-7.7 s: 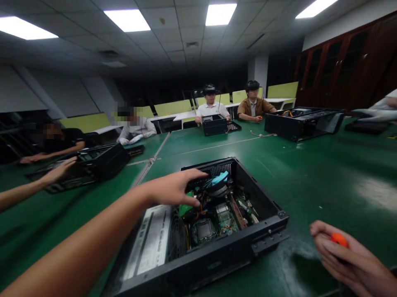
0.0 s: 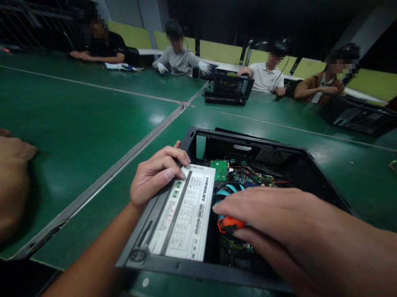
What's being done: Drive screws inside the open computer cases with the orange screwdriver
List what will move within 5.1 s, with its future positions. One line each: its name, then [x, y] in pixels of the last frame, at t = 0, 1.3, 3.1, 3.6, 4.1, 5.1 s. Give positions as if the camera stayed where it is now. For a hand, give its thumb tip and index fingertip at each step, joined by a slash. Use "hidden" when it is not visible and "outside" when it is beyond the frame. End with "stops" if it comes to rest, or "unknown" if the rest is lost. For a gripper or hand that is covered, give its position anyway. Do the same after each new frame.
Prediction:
orange and black screwdriver: [231, 223] [244, 152] outside [362, 260] [352, 246] [340, 230]
black computer case with green motherboard: [239, 210] [239, 210] [239, 210] [239, 221] [97, 150] [92, 136]
teal CPU cooler fan: [232, 202] [232, 202] [266, 225] hidden hidden hidden
left hand: [178, 171]/[184, 183] [175, 171]/[182, 181] [271, 213]/[247, 206] [259, 202]/[241, 198] [196, 146]/[178, 148] [202, 154]/[199, 152]
right hand: [246, 234]/[215, 218] [254, 150]/[240, 143] outside [357, 236]/[321, 194] unknown

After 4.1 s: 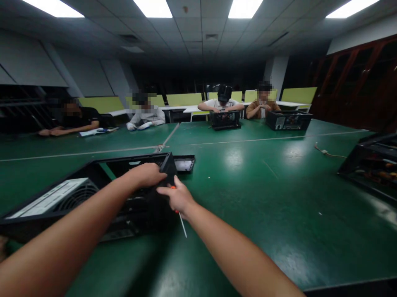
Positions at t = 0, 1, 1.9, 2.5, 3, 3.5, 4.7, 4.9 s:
orange and black screwdriver: [270, 205] [275, 201] [266, 202] [267, 201] [264, 203] [262, 205] [258, 202] [257, 200]
black computer case with green motherboard: [99, 200] [100, 185] stops
left hand: [170, 179]/[157, 184] [179, 184]/[177, 184] [190, 194]/[188, 195] stops

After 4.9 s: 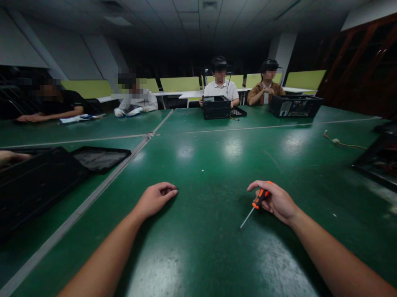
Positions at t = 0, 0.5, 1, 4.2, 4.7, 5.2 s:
left hand: [178, 192]/[176, 192] [180, 191]/[178, 192] [199, 205]/[199, 202] [213, 211]/[218, 193] [213, 217]/[217, 195] [143, 182]/[150, 169]

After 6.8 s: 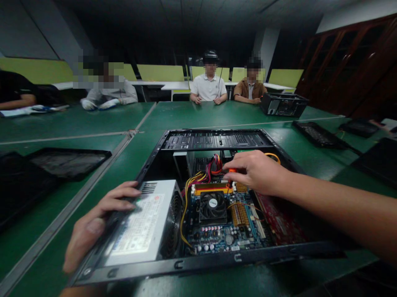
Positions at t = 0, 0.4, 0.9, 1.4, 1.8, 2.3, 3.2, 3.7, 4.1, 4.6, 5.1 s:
orange and black screwdriver: [231, 177] [237, 185] [233, 194] [232, 197] [196, 204] [192, 209] [190, 194] [373, 136] [308, 192] [273, 223] [139, 197]
black computer case with red graphics card: [214, 206] [214, 206] [214, 206] [214, 206] [214, 206] [214, 206] [214, 206] [214, 206] [231, 201] [162, 202] outside
right hand: [227, 177]/[222, 172] [243, 181]/[227, 174] [239, 191]/[222, 184] [241, 190]/[222, 185] [206, 198]/[187, 196] [191, 209]/[185, 203] [186, 193]/[186, 189] [323, 119]/[311, 102] [320, 191]/[295, 179] [251, 205]/[240, 173] [117, 164]/[115, 164]

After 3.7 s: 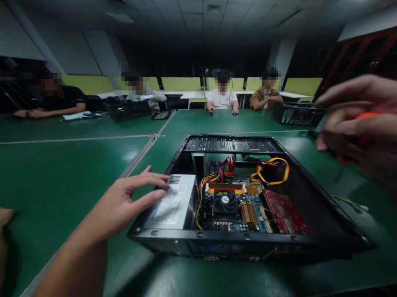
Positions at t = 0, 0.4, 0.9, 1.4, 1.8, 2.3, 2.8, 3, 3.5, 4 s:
orange and black screwdriver: [356, 140] [309, 187] [280, 217] [166, 186] [236, 199] [246, 209] [236, 201] [235, 203] [236, 200] [236, 199]
black computer case with red graphics card: [239, 200] [244, 198] [186, 191] [66, 169] [88, 173] stops
left hand: [166, 197]/[173, 190] [225, 219]/[232, 190] [216, 180]/[201, 175] [152, 164]/[148, 156] [227, 205]/[228, 194] [245, 211]/[249, 207] [234, 192]/[231, 191] [233, 193]/[234, 189] [231, 196]/[236, 192] [229, 201]/[238, 184]
right hand: [320, 127]/[309, 114] [329, 194]/[305, 183] [259, 198]/[251, 172] [153, 157]/[150, 158] [236, 182]/[230, 173] [239, 193]/[234, 200] [231, 218]/[228, 207] [233, 223]/[228, 208] [233, 207]/[240, 217] [236, 214]/[234, 186]

